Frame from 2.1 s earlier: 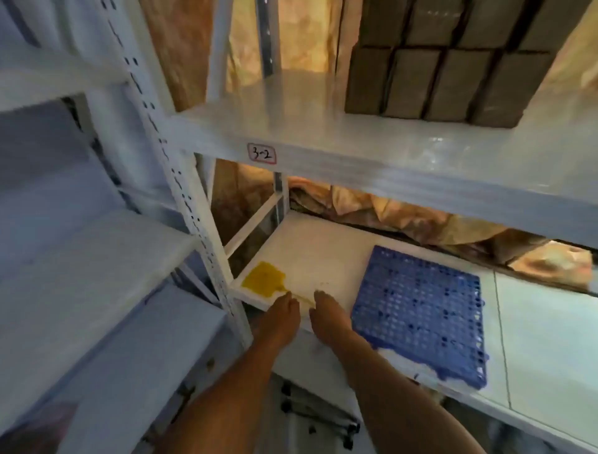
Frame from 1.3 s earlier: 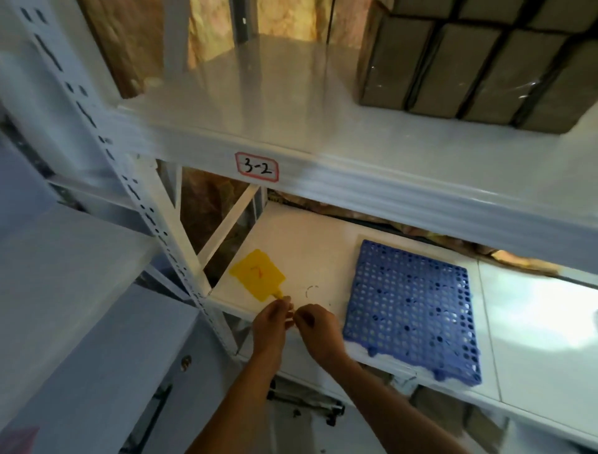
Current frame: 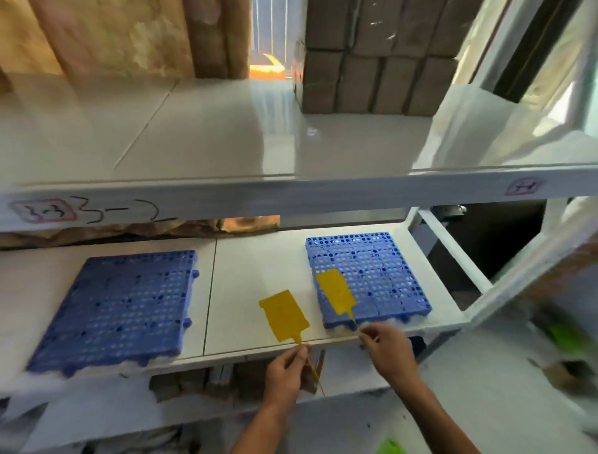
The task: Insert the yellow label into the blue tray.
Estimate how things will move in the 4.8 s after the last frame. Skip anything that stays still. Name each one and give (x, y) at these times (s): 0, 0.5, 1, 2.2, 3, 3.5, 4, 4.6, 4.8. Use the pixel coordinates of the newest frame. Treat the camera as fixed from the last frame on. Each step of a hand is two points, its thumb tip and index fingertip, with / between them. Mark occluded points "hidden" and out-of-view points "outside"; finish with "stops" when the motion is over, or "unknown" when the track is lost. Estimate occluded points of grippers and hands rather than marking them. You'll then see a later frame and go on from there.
yellow label tag: (336, 291) (354, 297) (342, 303) (347, 300) stops
yellow label tag: (284, 315) (254, 341) (249, 345) (97, 369) (85, 346) (85, 347) (83, 346) (82, 335) (82, 335)
left hand: (305, 351)/(311, 353) (275, 379)/(282, 375) (268, 384)/(275, 379) (143, 374)/(152, 371) (1, 375)/(15, 370) (20, 365)/(30, 352) (15, 358)/(25, 352) outside outside
right hand: (360, 338)/(360, 342) (397, 297)/(392, 298) (380, 299)/(375, 299) (153, 378)/(158, 374) (126, 338)/(115, 345) (132, 337)/(110, 344) (109, 337)/(115, 332) outside outside

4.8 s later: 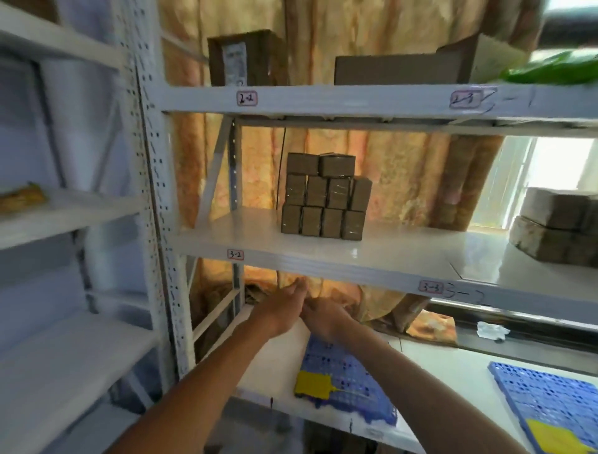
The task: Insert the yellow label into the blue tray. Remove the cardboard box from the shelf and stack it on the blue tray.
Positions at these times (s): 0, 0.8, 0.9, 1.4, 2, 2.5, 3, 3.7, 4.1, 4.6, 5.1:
cardboard box with 4-4 sticker: (303, 164) (307, 164) (306, 161) (291, 205) (300, 406) (296, 339) (308, 308) (303, 305) (303, 305) (303, 305) (308, 322)
small cardboard box: (337, 166) (332, 163) (331, 160) (327, 206) (346, 405) (314, 338) (320, 307) (315, 305) (315, 305) (315, 305) (324, 326)
left hand: (305, 277)/(301, 285) (289, 148)/(296, 166) (289, 144)/(296, 164) (282, 231)/(278, 209) (282, 450)/(279, 413) (310, 390)/(291, 359) (317, 336)/(311, 332) (299, 331)/(299, 339) (294, 354)/(299, 365) (297, 379)/(298, 366) (309, 337)/(308, 336)
right hand: (297, 303)/(297, 309) (342, 151)/(346, 162) (344, 145)/(347, 157) (351, 231)/(359, 219) (359, 447)/(368, 426) (323, 382)/(343, 358) (334, 343)/(339, 331) (367, 355)/(368, 360) (378, 369)/(372, 380) (349, 389)/(349, 387) (343, 347)/(342, 349)

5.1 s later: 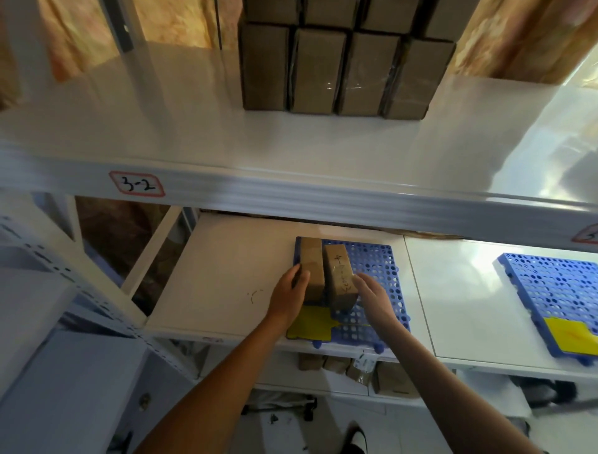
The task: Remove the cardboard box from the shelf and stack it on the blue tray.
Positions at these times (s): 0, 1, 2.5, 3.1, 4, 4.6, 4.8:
cardboard box with 4-4 sticker: (312, 269) (304, 255) stops
small cardboard box: (340, 276) (327, 258) stops
small taped cardboard box: (272, 11) (272, 11) (272, 11) (272, 11) outside (331, 266) (348, 400)
small cardboard box with printed mark: (329, 13) (329, 13) (329, 13) (329, 13) outside (431, 283) (424, 418)
left hand: (306, 270)/(302, 264) (295, 302)/(291, 289) (291, 255)/(288, 243) (236, 91)/(267, 100) outside outside/(272, 322) outside
right hand: (354, 278)/(350, 275) (349, 284)/(347, 280) (358, 267)/(365, 264) (352, 143)/(330, 124) outside outside/(580, 365) outside

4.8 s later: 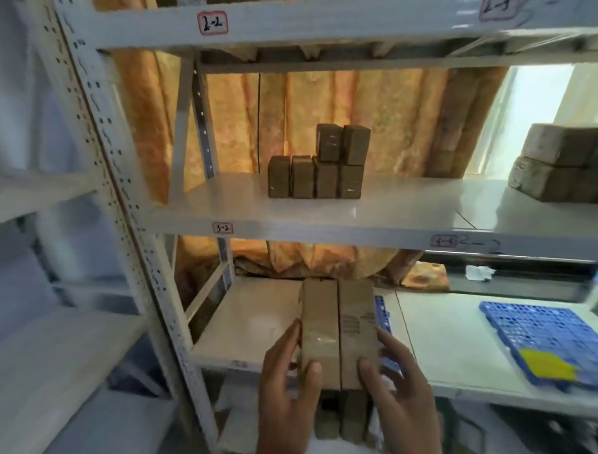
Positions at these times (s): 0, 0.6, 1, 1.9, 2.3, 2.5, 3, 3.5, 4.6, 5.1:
small taped cardboard box: (320, 333) (365, 331) (362, 306) (347, 305) stops
small cardboard box with printed mark: (358, 333) (390, 334) (382, 312) (366, 312) (363, 301) stops
small cardboard box with handwriting: (328, 142) (328, 142) (328, 142) (328, 142) (328, 142) (328, 142) (328, 142) (328, 142) (341, 103) (357, 227)
cardboard box with orange sticker: (355, 145) (355, 145) (355, 145) (355, 145) (355, 145) (355, 145) (355, 145) (355, 145) (367, 123) (396, 251)
left hand: (319, 361)/(298, 322) (364, 336)/(360, 329) (358, 314)/(357, 310) (315, 303)/(300, 299) (307, 285)/(302, 278) (316, 272)/(315, 269) (333, 243)/(322, 234) (324, 175)/(317, 173) (342, 124)/(337, 116) (353, 258)/(333, 233)
right hand: (359, 367)/(373, 331) (374, 342)/(394, 325) (367, 312)/(384, 303) (371, 300)/(372, 296) (375, 292)/(377, 296) (373, 280)/(373, 277) (356, 264)/(357, 266) (360, 183)/(356, 179) (358, 139)/(378, 111) (374, 296)/(419, 236)

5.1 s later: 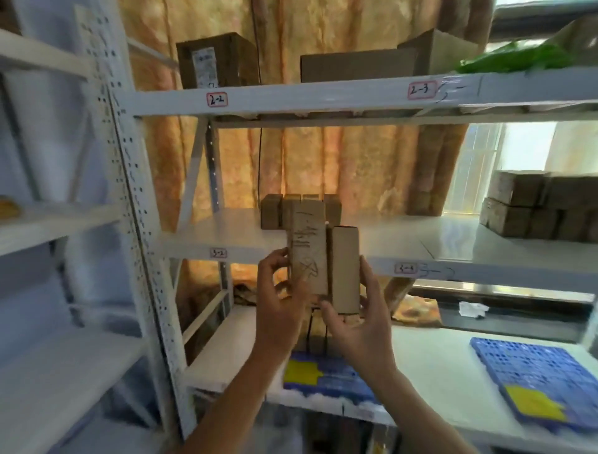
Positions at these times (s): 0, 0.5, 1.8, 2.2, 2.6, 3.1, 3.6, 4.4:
small cardboard box with handwriting: (307, 248) (328, 367) (301, 316) stops
cardboard box with orange sticker: (345, 270) (358, 389) (325, 321) (326, 317) stops
left hand: (306, 273)/(292, 253) (325, 391)/(306, 371) (304, 310)/(292, 315) (291, 308)/(283, 311) (306, 293)/(301, 292) (290, 233)/(290, 246) (314, 206)/(306, 202) (323, 201)/(320, 205)
right hand: (323, 305)/(361, 258) (339, 417)/(367, 375) (334, 319)/(335, 329) (341, 316)/(341, 324) (335, 310)/(339, 318) (320, 245)/(316, 255) (338, 205)/(354, 211) (348, 205)/(346, 207)

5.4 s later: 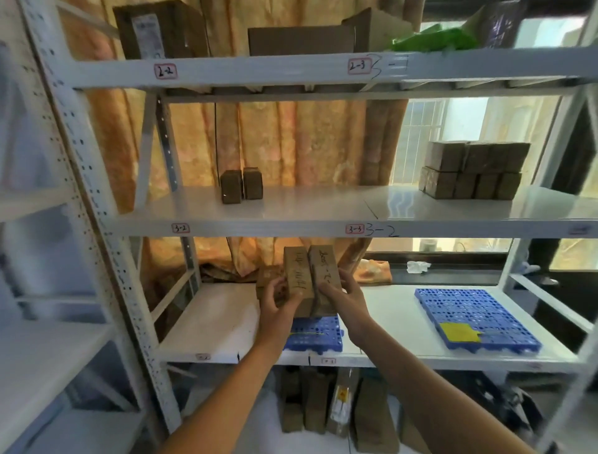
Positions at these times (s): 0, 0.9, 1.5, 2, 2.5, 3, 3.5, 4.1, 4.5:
small brown cardboard box: (298, 279) (260, 267) stops
small brown cardboard box: (231, 186) (231, 186) (231, 186) (231, 186) (231, 186) (231, 186) (231, 186) (240, 184) (249, 176)
small brown cardboard box: (252, 183) (252, 183) (252, 183) (252, 183) (252, 183) (252, 183) (252, 183) (256, 180) (271, 172)
left hand: (302, 292)/(292, 276) (259, 258)/(256, 259) (259, 257)/(260, 258) (253, 259)/(255, 258) (240, 260)/(243, 263) (237, 223)/(245, 235) (217, 186)/(215, 187) (234, 169)/(240, 181) (264, 189)/(257, 174)
right hand: (319, 280)/(331, 267) (323, 280)/(324, 286) (333, 280)/(333, 290) (339, 280)/(338, 289) (309, 264)/(319, 265) (276, 240)/(285, 239) (274, 182)/(286, 183) (258, 170)/(263, 178) (261, 178)/(283, 181)

